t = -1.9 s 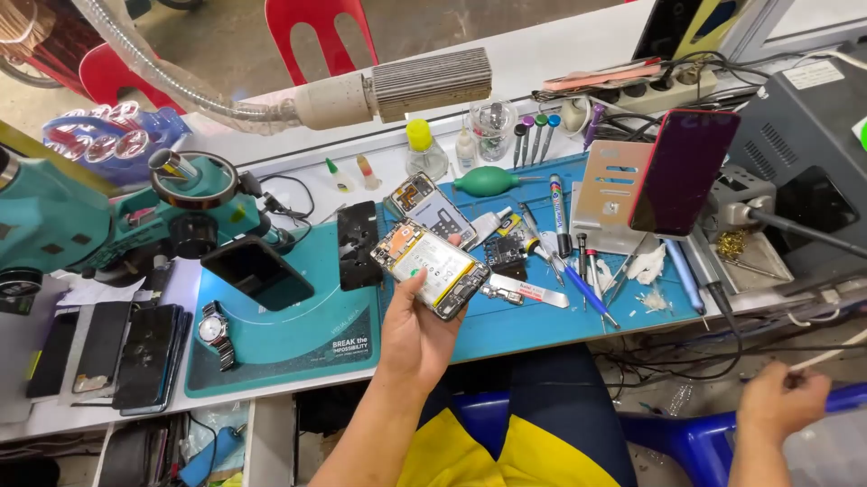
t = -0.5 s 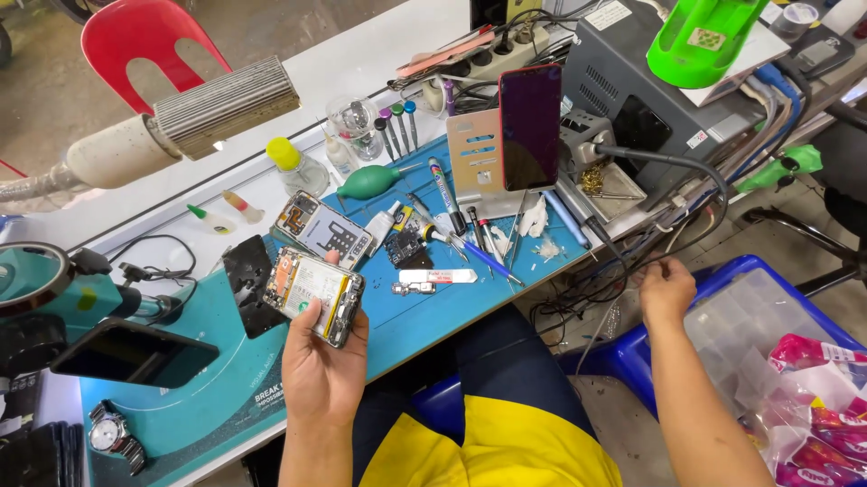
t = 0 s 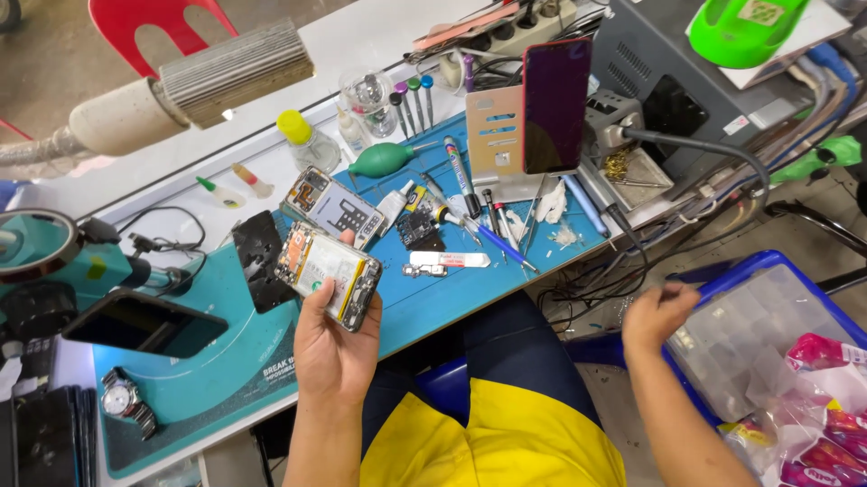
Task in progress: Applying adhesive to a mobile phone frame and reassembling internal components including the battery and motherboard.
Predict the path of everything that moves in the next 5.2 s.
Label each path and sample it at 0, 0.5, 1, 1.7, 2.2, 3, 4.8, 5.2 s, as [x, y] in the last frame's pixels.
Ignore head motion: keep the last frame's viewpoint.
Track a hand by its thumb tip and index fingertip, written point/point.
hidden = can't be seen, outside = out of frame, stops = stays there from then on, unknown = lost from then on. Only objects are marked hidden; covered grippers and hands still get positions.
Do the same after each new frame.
opened smartphone with exposed battery: [328, 276] [335, 276] [299, 282] [307, 281] [306, 278] [308, 288] [473, 321] [417, 294]
white charging cable: hidden hidden hidden hidden hidden hidden [589, 280] [644, 300]
grey cable with dark plug: [643, 298] [464, 331] [444, 378] [420, 330] [550, 359] hidden hidden hidden
left hand: [331, 282]/[326, 246] [336, 286]/[325, 250] [329, 294]/[304, 257] [318, 297]/[321, 255] [329, 297]/[309, 256] [351, 313]/[306, 266] [492, 403]/[506, 307] [461, 347]/[449, 280]
right hand: [661, 293]/[671, 289] [462, 363]/[457, 354] [460, 385]/[451, 380] [429, 348]/[393, 329] [564, 361]/[566, 364] [642, 255]/[647, 255] unknown

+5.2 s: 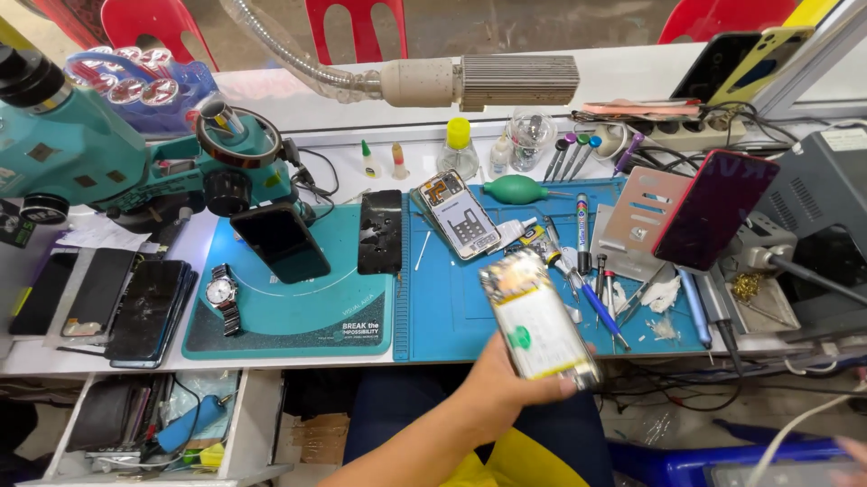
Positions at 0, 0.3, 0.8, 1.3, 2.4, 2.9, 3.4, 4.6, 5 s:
opened smartphone with exposed battery: [536, 322] [450, 281] [451, 280] [436, 280] [456, 290] [458, 291] [457, 296] [486, 283] [496, 278]
white charging cable: [799, 422] [776, 461] [693, 434] [673, 426] [630, 404] [635, 401] [636, 399] [645, 399] [644, 405]
left hand: [572, 386]/[563, 323] [487, 311]/[452, 268] [485, 311]/[452, 269] [482, 318]/[441, 266] [468, 292]/[441, 263] [471, 267]/[448, 259] [467, 269]/[442, 258] [455, 277]/[443, 258] [475, 289]/[449, 247]
right hand: outside/[807, 405] [566, 418]/[522, 362] [540, 364]/[518, 334] [502, 340]/[494, 332] [486, 326]/[487, 317] [486, 330]/[491, 320] [487, 333]/[491, 324] [506, 327]/[489, 301] [517, 326]/[501, 290]

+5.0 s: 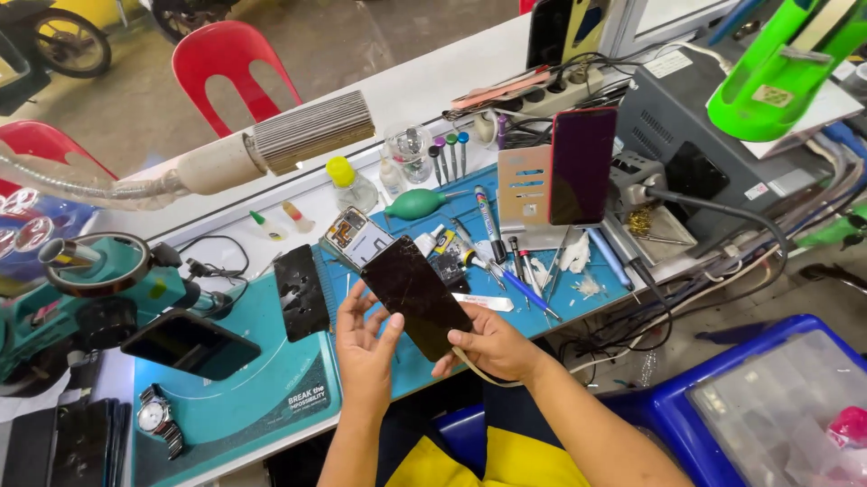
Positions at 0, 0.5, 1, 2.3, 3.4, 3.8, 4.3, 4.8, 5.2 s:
opened smartphone with exposed battery: [416, 298] [408, 299] [408, 298] [378, 293] [390, 289] [398, 291] [398, 319] [383, 326] [392, 334]
white charging cable: [576, 371] [566, 368] [576, 370] [631, 399] [582, 378] [547, 368] [550, 400] [551, 402] [543, 400]
left hand: [395, 317]/[362, 284] [436, 345]/[424, 322] [430, 345]/[418, 316] [406, 337]/[391, 311] [416, 336]/[403, 310] [423, 340]/[412, 314] [427, 354]/[392, 297] [390, 327]/[382, 285] [384, 321]/[390, 301]
right hand: [449, 336]/[428, 306] [453, 311]/[431, 324] [472, 298]/[420, 316] [672, 386]/[691, 367] [632, 386]/[650, 368] [533, 384]/[516, 343] [448, 349]/[444, 331] [455, 356]/[444, 348] [448, 372]/[439, 372]

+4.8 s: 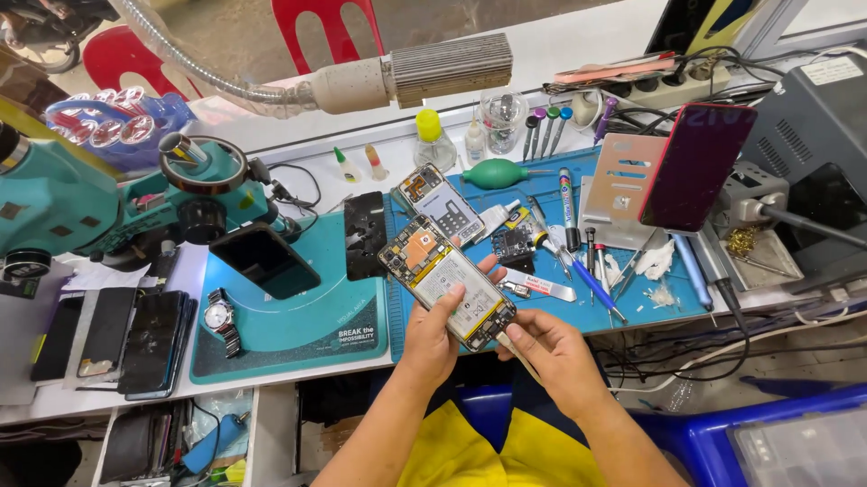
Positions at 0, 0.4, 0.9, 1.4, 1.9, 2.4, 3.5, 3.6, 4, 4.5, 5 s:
opened smartphone with exposed battery: [447, 283] [454, 292] [470, 305] [471, 306] [428, 281] [422, 272] [399, 252] [392, 255] [395, 254] [423, 256] [414, 258]
white charging cable: [643, 388] [633, 384] [635, 386] [638, 388] [631, 383] [618, 367] [603, 363] [656, 381] stops
blue-handled cleaning brush: [592, 285] [592, 285] [592, 285] [592, 285] [592, 285] [592, 285] [592, 285] [592, 285] [586, 274] [565, 282] [583, 256]
left hand: [459, 284]/[455, 242] [454, 277]/[461, 259] [476, 292]/[476, 276] [482, 292]/[488, 283] [427, 260]/[426, 243] [453, 282]/[441, 255] [395, 249]/[414, 232] [391, 248]/[406, 234] [399, 237]/[418, 225] [447, 251]/[449, 230] [442, 268]/[437, 230]
right hand: [510, 329]/[499, 320] [499, 343]/[487, 341] [492, 282]/[503, 248] [488, 282]/[489, 252] [499, 317]/[483, 319] [480, 330]/[473, 320] [465, 393]/[492, 404] [502, 359]/[501, 347] [592, 289]/[602, 288] [529, 281]/[557, 267] [545, 243]/[572, 242]

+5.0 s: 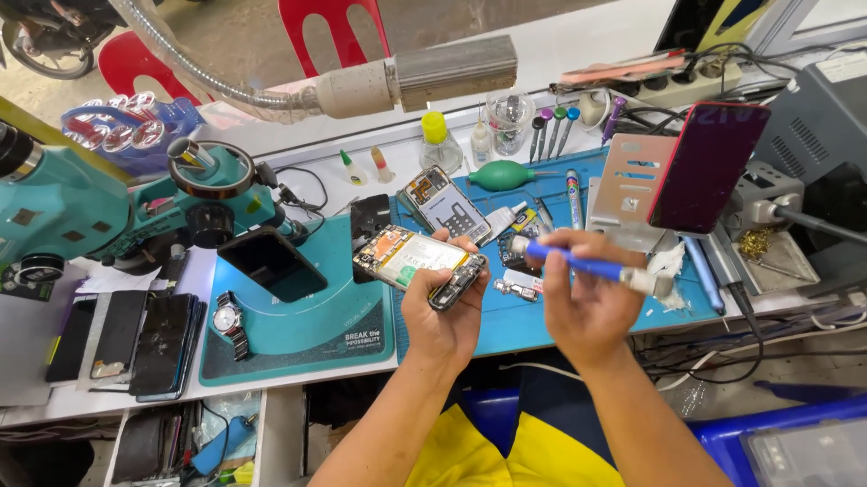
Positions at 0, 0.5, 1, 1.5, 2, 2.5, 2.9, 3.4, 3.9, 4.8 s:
blue-handled cleaning brush: [589, 266] [570, 276] [530, 307] [580, 277] [540, 303] [540, 315] [565, 318] [537, 318] [589, 303] [571, 287]
left hand: [448, 275]/[443, 237] [444, 272]/[442, 236] [449, 269]/[441, 238] [452, 268]/[447, 239] [457, 268]/[453, 238] [466, 267]/[460, 240] [459, 268]/[461, 235] [458, 266]/[445, 233] [457, 266]/[459, 233] [459, 272]/[460, 235]
right hand: [551, 252]/[578, 252] [532, 264]/[558, 265] [496, 295]/[515, 299] [551, 258]/[572, 263] [498, 285]/[533, 296] [502, 289]/[533, 301] [513, 299]/[553, 309] [500, 300]/[530, 312] [539, 282]/[579, 295] [522, 272]/[563, 281]

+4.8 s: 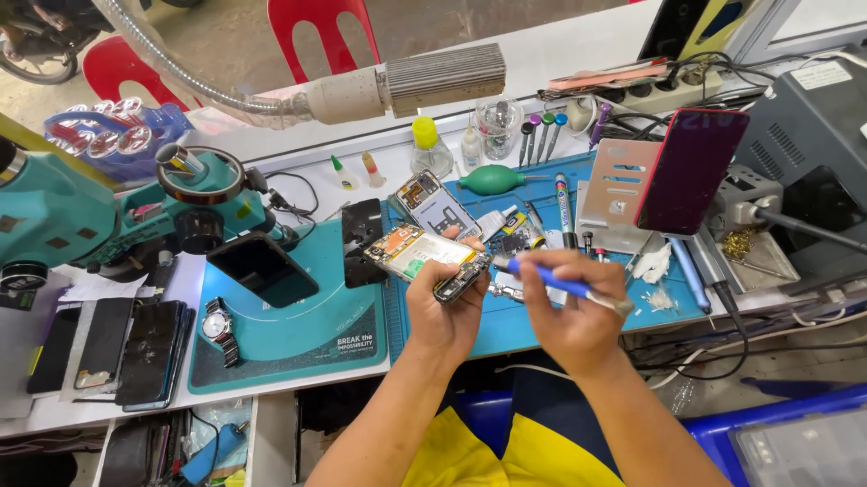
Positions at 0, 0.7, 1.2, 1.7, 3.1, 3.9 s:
opened smartphone with exposed battery: [428, 260] [425, 259] [425, 261] [433, 229] [451, 275] [486, 322]
blue-handled cleaning brush: [565, 284] [553, 311] [536, 309] [625, 273] [642, 268] [642, 268]
left hand: [454, 271]/[454, 235] [451, 269]/[452, 232] [461, 265]/[449, 235] [421, 216]/[456, 202] [494, 288]/[491, 257] [501, 344]/[500, 312]
right hand: [516, 270]/[556, 278] [509, 295]/[547, 304] [492, 293]/[522, 303] [621, 304]/[629, 254] [504, 327]/[498, 322] [505, 291]/[499, 294]

